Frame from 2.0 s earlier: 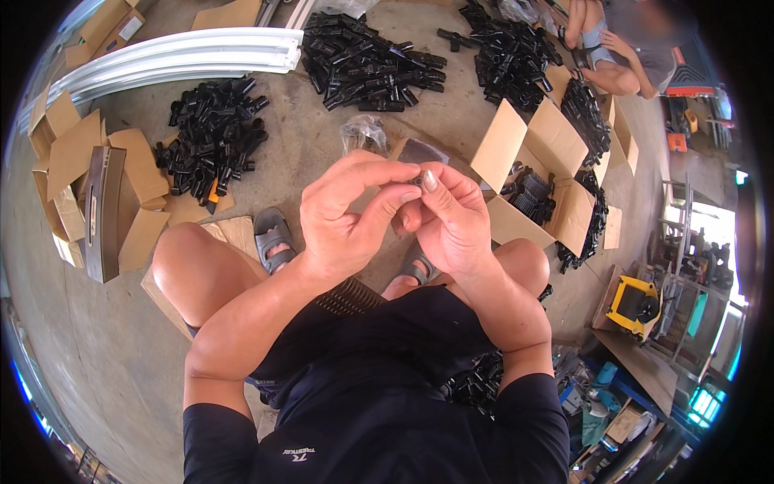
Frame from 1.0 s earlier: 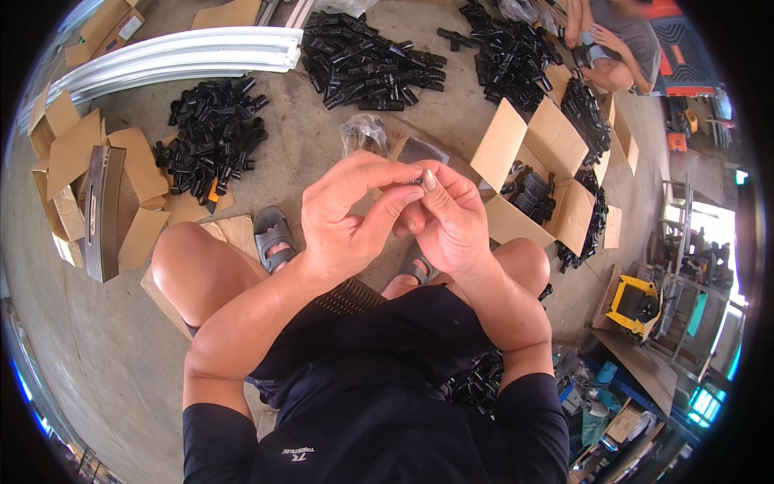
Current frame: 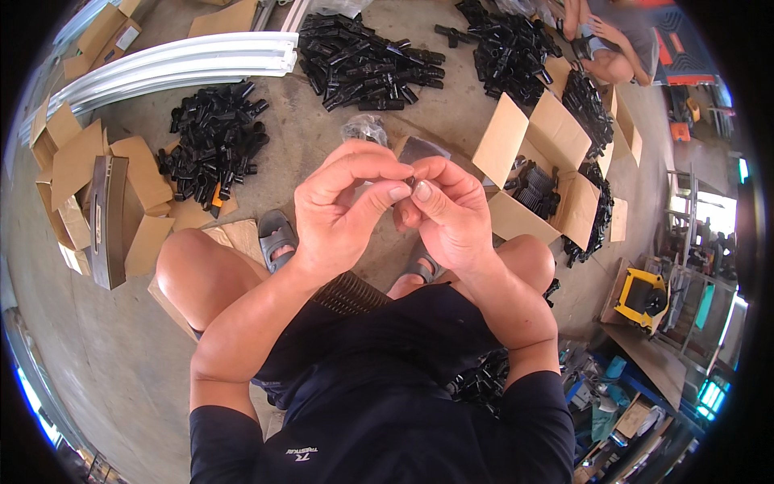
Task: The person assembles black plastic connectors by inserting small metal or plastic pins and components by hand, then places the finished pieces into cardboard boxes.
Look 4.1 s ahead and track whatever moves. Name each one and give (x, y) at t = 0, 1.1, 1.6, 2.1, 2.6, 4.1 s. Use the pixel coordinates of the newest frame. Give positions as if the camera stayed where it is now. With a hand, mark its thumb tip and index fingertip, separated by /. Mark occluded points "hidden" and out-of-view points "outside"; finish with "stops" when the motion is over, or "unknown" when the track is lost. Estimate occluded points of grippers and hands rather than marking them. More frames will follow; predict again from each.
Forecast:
black ring-ended connector: hidden hidden hidden (532, 165) (516, 163) (395, 154)
left hand: (397, 190)/(403, 173) (392, 181)/(402, 162) (336, 121)/(341, 102) (348, 137)/(365, 146) (386, 166)/(388, 172) (371, 150)/(383, 128)
right hand: (422, 183)/(411, 176) (418, 182)/(413, 168) (411, 124)/(410, 118) (562, 138)/(558, 144) (503, 164)/(513, 163) (431, 130)/(423, 110)

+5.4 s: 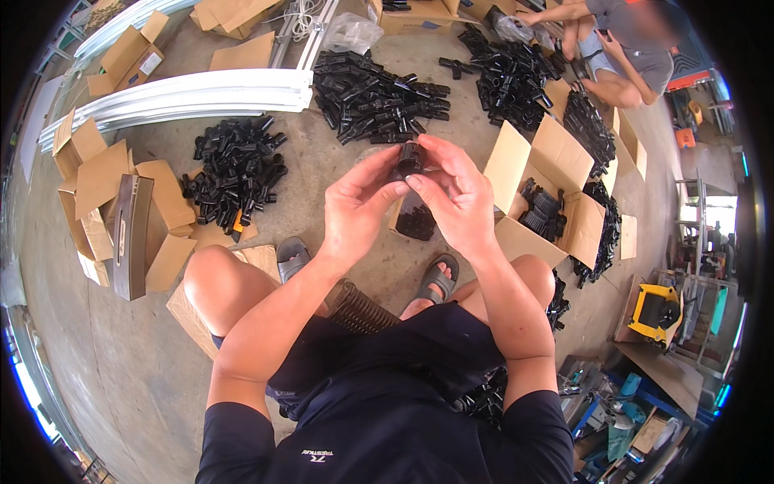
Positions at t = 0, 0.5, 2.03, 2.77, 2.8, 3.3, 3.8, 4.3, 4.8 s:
black ring-ended connector: (409, 161) (411, 170) (373, 132) (395, 162) (396, 162) (394, 178) (395, 173) (391, 173) (355, 122)
left hand: (401, 186)/(395, 148) (405, 195)/(398, 156) (365, 160)/(324, 100) (375, 179)/(373, 121) (374, 179)/(374, 122) (380, 196)/(392, 136) (382, 193)/(393, 135) (382, 191)/(392, 137) (340, 142)/(337, 119)
right hand: (413, 179)/(420, 139) (420, 188)/(425, 149) (431, 174)/(437, 177) (429, 185)/(426, 184) (429, 176)/(426, 175) (412, 181)/(408, 169) (411, 180)/(411, 161) (409, 171)/(408, 158) (404, 166)/(404, 167)

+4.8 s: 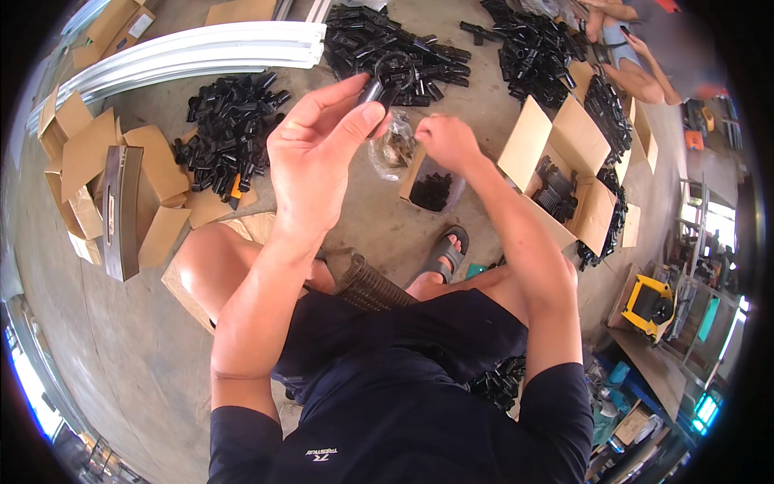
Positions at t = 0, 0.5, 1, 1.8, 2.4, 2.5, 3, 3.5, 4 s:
black ring-ended connector: (385, 87) (349, 79) (361, 93) (381, 96) (418, 114) (418, 111) (416, 109) (420, 110) (422, 112)
left hand: (371, 111)/(366, 82) (333, 99)/(335, 80) (343, 109)/(352, 95) (367, 110)/(368, 98) (402, 119)/(403, 105) (402, 120)/(403, 104) (397, 121)/(399, 104) (403, 124)/(403, 107) (407, 128)/(407, 110)
right hand: (423, 135)/(422, 135) (397, 159)/(397, 162) (402, 159)/(405, 160) (430, 109)/(428, 99) (441, 125)/(442, 109) (441, 125)/(442, 111) (439, 124)/(443, 113) (436, 122)/(448, 120) (436, 128)/(454, 126)

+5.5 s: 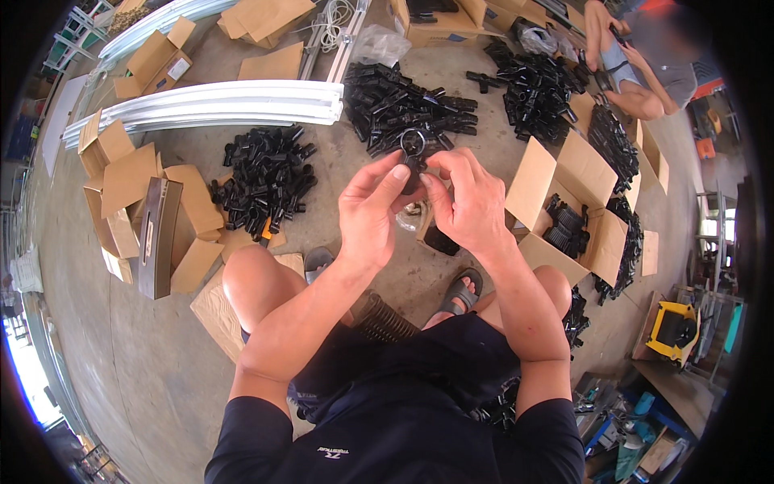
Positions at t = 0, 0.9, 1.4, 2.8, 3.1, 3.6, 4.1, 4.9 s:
black ring-ended connector: (412, 157) (438, 167) (440, 164) hidden hidden hidden hidden hidden
left hand: (400, 172)/(401, 156) (427, 165)/(426, 153) (430, 160)/(430, 151) (332, 173)/(323, 169) (392, 203)/(395, 202) (422, 222)/(425, 223) (417, 229)/(416, 229) (420, 241)/(420, 238)
right hand: (427, 175)/(438, 167) (455, 155)/(461, 153) (458, 152)/(462, 146) (459, 157)/(478, 172) (617, 143)/(600, 155) (556, 208)/(561, 214) (554, 205)/(556, 207) (543, 198)/(549, 195)

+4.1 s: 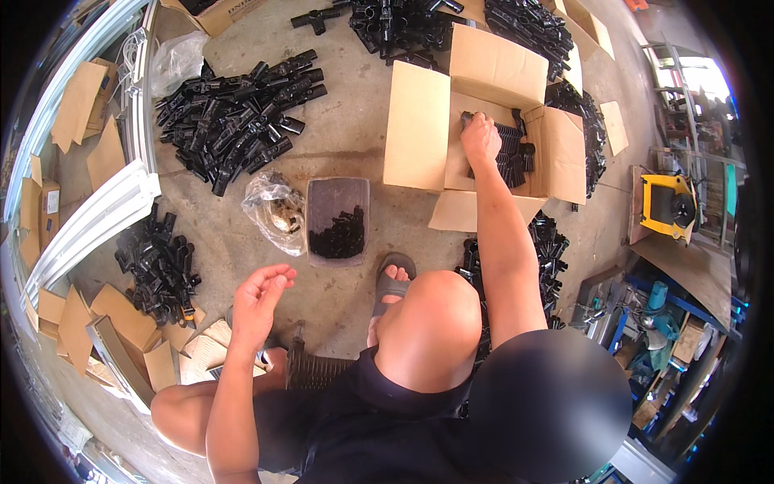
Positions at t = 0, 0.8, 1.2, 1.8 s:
black plastic connector piece: (468, 120) hidden hidden (334, 196)
left hand: (283, 277)/(289, 269) (294, 287)/(298, 276) (308, 292)/(310, 281) (261, 295)/(293, 252)
right hand: (474, 125)/(477, 125) (455, 122)/(463, 114) (451, 135)/(457, 126) (332, 227)/(316, 182)

